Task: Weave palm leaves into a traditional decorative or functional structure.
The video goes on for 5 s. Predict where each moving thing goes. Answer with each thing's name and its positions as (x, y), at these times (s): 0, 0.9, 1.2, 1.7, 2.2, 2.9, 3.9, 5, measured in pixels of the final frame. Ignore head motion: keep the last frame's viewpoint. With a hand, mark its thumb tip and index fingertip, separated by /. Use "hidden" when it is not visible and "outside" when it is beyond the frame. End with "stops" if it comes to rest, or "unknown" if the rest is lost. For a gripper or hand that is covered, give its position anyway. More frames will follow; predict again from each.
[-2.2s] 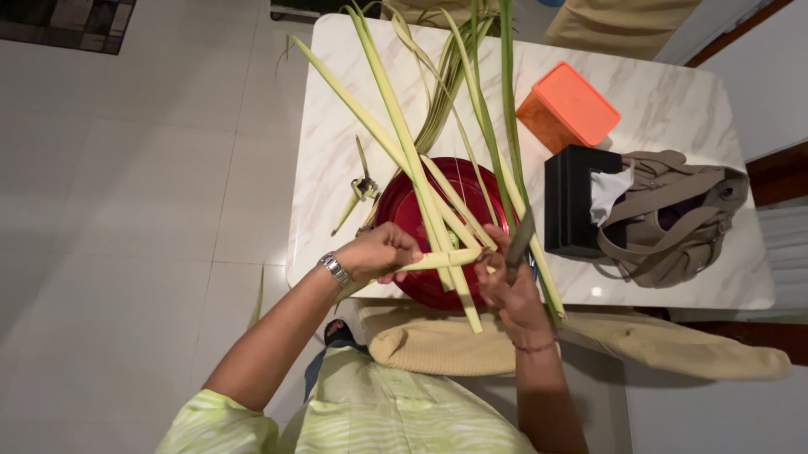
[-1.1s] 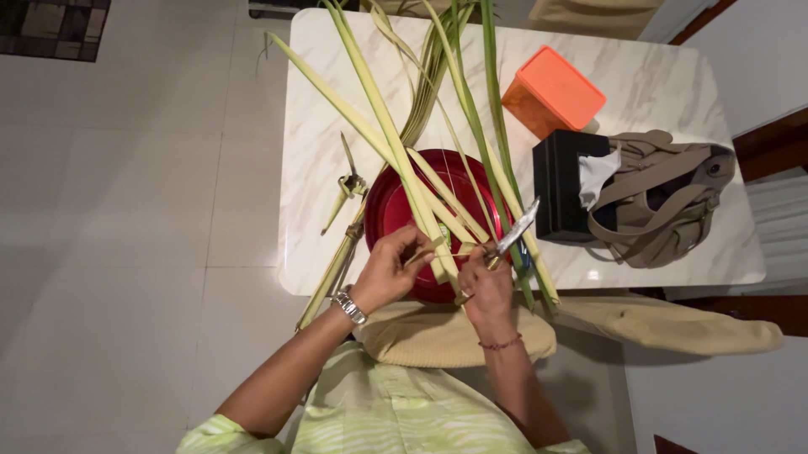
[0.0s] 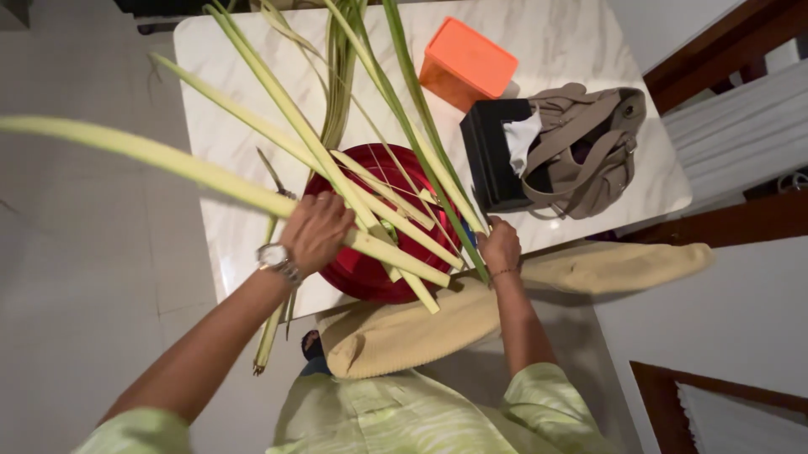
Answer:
small knife: (481, 212) (462, 208) (424, 218) (433, 218) (494, 220) hidden (363, 258) (374, 257)
pale yellow palm leaf: (227, 184) (293, 200) (293, 200) (294, 235) (350, 158) (303, 156) stops
pale yellow palm leaf: (414, 132) (427, 118) (366, 133) (373, 136) (443, 133) (285, 183) (273, 345) (347, 270)
left hand: (333, 230)/(333, 219) (409, 210)/(399, 178) (384, 189)/(382, 167) (327, 242)/(335, 233) (382, 199)/(393, 193) (278, 172)/(272, 154) (347, 258)/(343, 251) (346, 266)/(351, 268)
right hand: (480, 231)/(490, 215) (456, 239)/(444, 237) (420, 246)/(410, 247) (423, 247)/(413, 250) (468, 247)/(464, 246) (402, 267)/(398, 257) (383, 255)/(362, 252) (386, 274)/(375, 249)

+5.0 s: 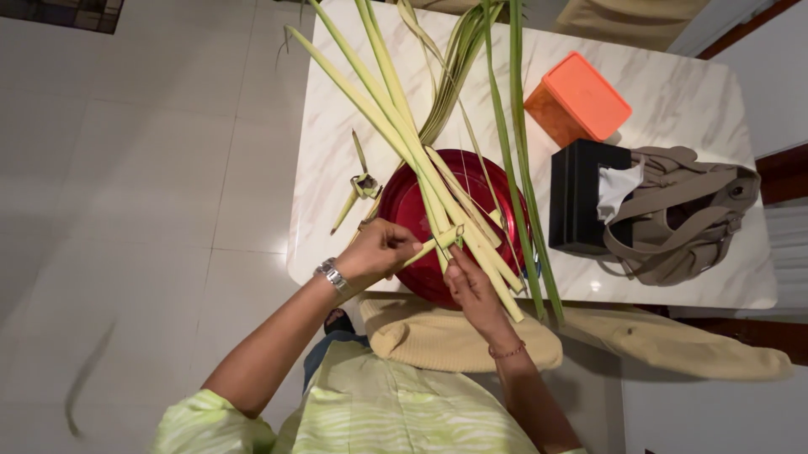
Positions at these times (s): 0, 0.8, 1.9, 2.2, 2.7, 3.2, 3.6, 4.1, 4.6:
small knife: (444, 252) (441, 249) (449, 253) (448, 254) (447, 251) (509, 235) (520, 228) (502, 232) (531, 230)
pale yellow palm leaf: (410, 257) (262, 308) (268, 253) (268, 256) (263, 259) (302, 300) (297, 315) (307, 320) (423, 264)
left hand: (421, 250)/(422, 255) (421, 256)/(411, 260) (410, 252)/(408, 248) (410, 253)/(407, 249) (410, 253)/(407, 248) (437, 273)/(430, 283) (444, 263)/(454, 250) (430, 257)/(438, 253) (447, 270)/(448, 259)
right hand: (451, 271)/(446, 245) (453, 270)/(450, 243) (466, 267)/(462, 263) (466, 267)/(462, 266) (465, 266)/(463, 266) (466, 258)/(467, 257) (470, 246)/(468, 252) (477, 242)/(463, 255) (492, 240)/(481, 255)

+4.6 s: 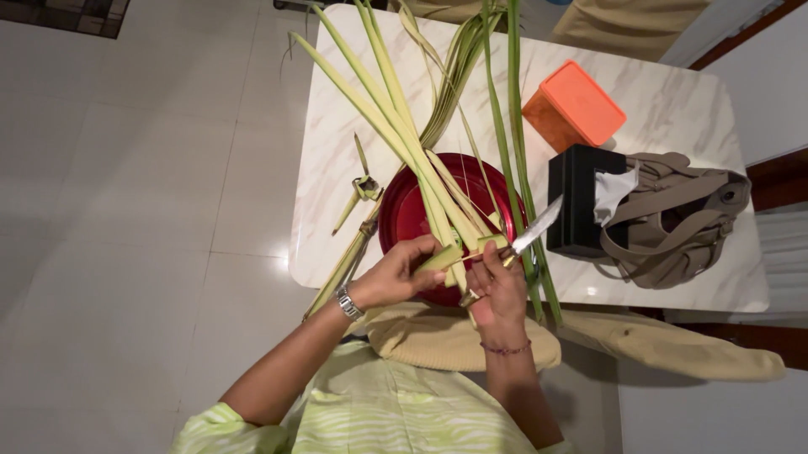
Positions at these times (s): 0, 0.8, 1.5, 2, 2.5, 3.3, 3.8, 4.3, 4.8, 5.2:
small knife: (530, 233) (535, 238) hidden hidden hidden (482, 249) (484, 241) (486, 234) (481, 232) (477, 231)
pale yellow palm leaf: (423, 266) (362, 246) (412, 139) (430, 138) (439, 141) (468, 142) stops
bunch of pale palm leaves: (422, 174) (422, 174) (422, 174) (429, 177) (422, 174) (415, 176) (410, 176) (392, 172) (419, 155) (424, 144)
left hand: (447, 272)/(448, 261) (394, 236)/(387, 234) (455, 249)/(461, 240) (453, 261)/(438, 251) (441, 260)/(437, 249) (436, 253)/(438, 247) (429, 239)/(432, 245) (403, 230)/(410, 228) (417, 224)/(419, 215) (416, 199)/(428, 198)
right hand: (491, 243)/(481, 257) (568, 237)/(563, 231) (473, 285)/(478, 273) (475, 282)/(480, 273) (476, 276)/(480, 268) (487, 269)/(493, 253) (433, 277)/(438, 270) (491, 251)/(496, 244) (437, 256)/(450, 243) (464, 256)/(461, 249)

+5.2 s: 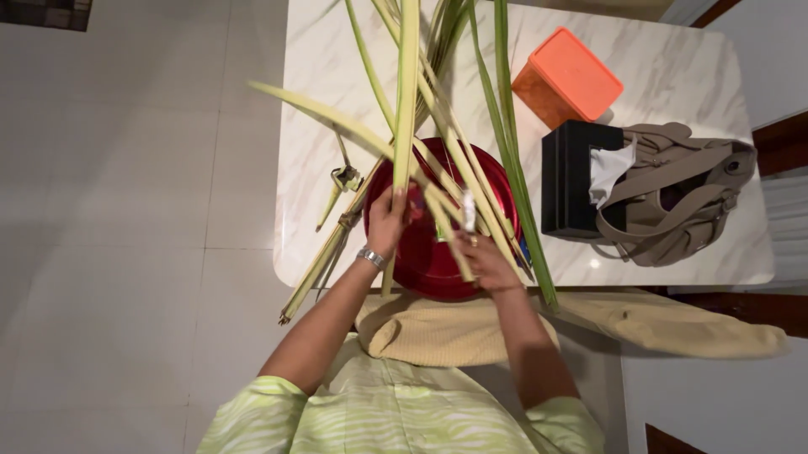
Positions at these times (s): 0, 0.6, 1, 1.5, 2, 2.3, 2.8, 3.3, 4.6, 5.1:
small knife: (468, 217) (489, 232) (464, 226) (486, 242) (515, 227) (517, 223) (401, 231) hidden (460, 212) (461, 216)
bunch of pale palm leaves: (404, 132) (457, 133) (431, 123) (431, 120) (329, 127) (226, 222) (319, 282) (353, 289) (340, 272) (341, 272)
left hand: (401, 189)/(415, 187) (441, 176)/(462, 182) (440, 148)/(448, 146) (450, 140)/(455, 130) (316, 78)/(294, 41) (19, 188)/outside (402, 260)/(388, 262) (425, 237)/(432, 262) (431, 222)/(428, 215) (439, 225)/(435, 220)
right hand: (456, 243)/(453, 236) (463, 260)/(461, 248) (441, 249)/(446, 242) (449, 253)/(468, 228) (481, 245)/(485, 240) (492, 237)/(493, 231) (430, 245)/(421, 234) (447, 226)/(448, 208) (477, 235)/(469, 207) (474, 237)/(468, 210)

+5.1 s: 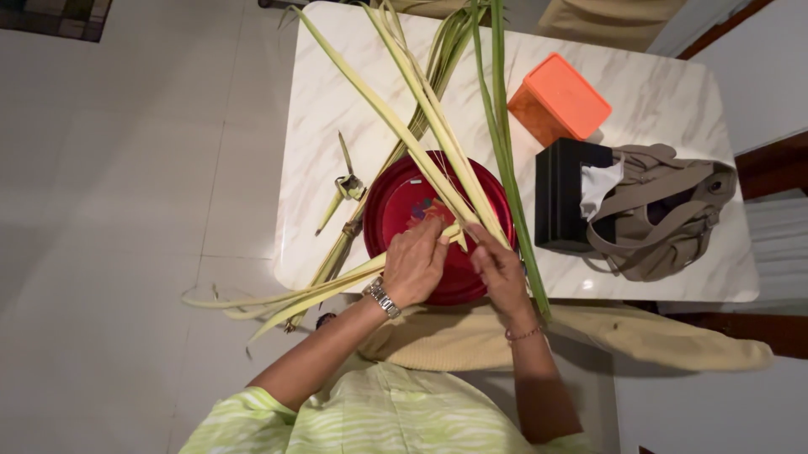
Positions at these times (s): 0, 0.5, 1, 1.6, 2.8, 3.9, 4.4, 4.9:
small knife: (465, 230) (487, 222) (529, 198) (497, 210) (487, 204) (516, 203) (484, 222) (517, 209)
bunch of pale palm leaves: (347, 280) (359, 284) (364, 273) (364, 272) (362, 271) (365, 262) (377, 265) (388, 257)
left hand: (444, 237)/(440, 232) (452, 244)/(454, 237) (434, 249)/(433, 253) (431, 242)/(423, 257) (434, 235)/(424, 255) (409, 244)/(405, 257) (426, 242)/(427, 251) (411, 252)/(408, 262)
right hand: (476, 250)/(471, 224) (463, 244)/(465, 236) (490, 220)/(498, 217) (452, 234)/(486, 200) (443, 233)/(488, 196) (459, 225)/(508, 199) (427, 243)/(446, 239) (452, 227)/(471, 225)

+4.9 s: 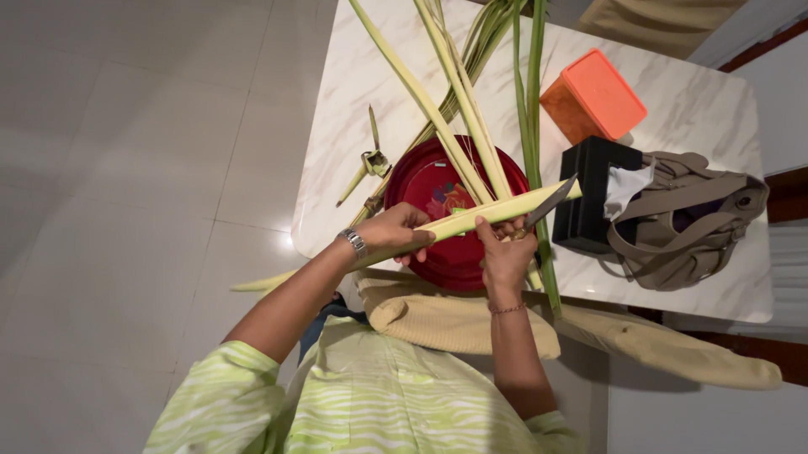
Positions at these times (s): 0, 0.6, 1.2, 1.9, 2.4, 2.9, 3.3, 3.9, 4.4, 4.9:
small knife: (547, 206) (471, 221) (451, 231) (454, 222) (453, 223) (446, 227) (429, 194) (458, 192) (476, 230) (488, 237)
bunch of pale palm leaves: (410, 240) (425, 231) (421, 230) (441, 221) (432, 223) (375, 238) (339, 232) (319, 259) (366, 236) (357, 228)
short cut palm leaf pieces: hidden hidden hidden hidden hidden hidden (470, 224) (445, 229) (447, 237) (452, 239)
left hand: (435, 237)/(430, 247) (439, 228)/(438, 239) (444, 231)/(439, 242) (448, 222)/(450, 228) (441, 211)/(443, 223) (436, 222)/(436, 221) (424, 222)/(430, 216) (424, 205)/(418, 199) (404, 219)/(403, 228) (402, 209)/(404, 215)
right hand: (478, 217)/(497, 217) (481, 235)/(462, 224) (459, 249)/(450, 227) (459, 250)/(459, 222) (463, 240)/(508, 208) (451, 235)/(455, 216) (440, 218)/(444, 210) (433, 221)/(436, 212) (461, 245)/(474, 236) (474, 257)/(481, 250)

